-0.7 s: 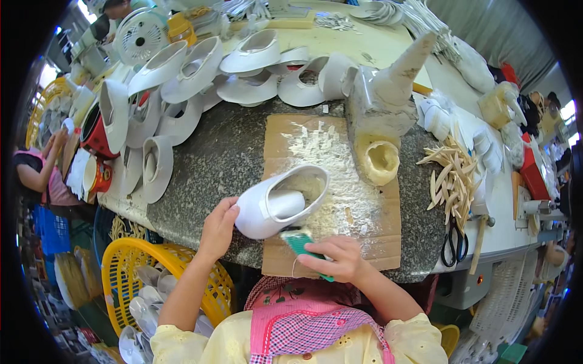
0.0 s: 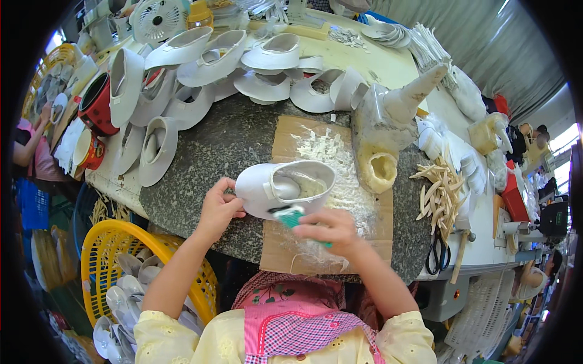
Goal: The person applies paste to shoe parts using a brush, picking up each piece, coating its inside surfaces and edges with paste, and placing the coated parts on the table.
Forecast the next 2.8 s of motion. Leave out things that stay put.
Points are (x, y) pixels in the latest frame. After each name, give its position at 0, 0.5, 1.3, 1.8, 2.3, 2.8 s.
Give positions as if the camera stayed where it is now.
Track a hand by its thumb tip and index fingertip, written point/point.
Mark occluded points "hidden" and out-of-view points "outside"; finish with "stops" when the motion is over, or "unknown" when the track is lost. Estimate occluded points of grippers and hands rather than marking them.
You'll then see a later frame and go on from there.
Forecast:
white shoe upper: (284, 189) (320, 199) (307, 172) (314, 165) (313, 162) (317, 171)
green paste brush: (297, 223) (339, 243) (418, 193) (323, 200) (389, 207) (347, 177)
left hand: (242, 200)/(241, 190) (284, 217)/(291, 202) (268, 173)/(284, 160) (290, 156)/(306, 143) (314, 214)/(315, 201) (313, 230)/(316, 218)
right hand: (313, 231)/(305, 227) (343, 240)/(337, 236) (421, 195)/(421, 189) (329, 203)/(327, 196) (406, 200)/(403, 193) (349, 163)/(349, 161)

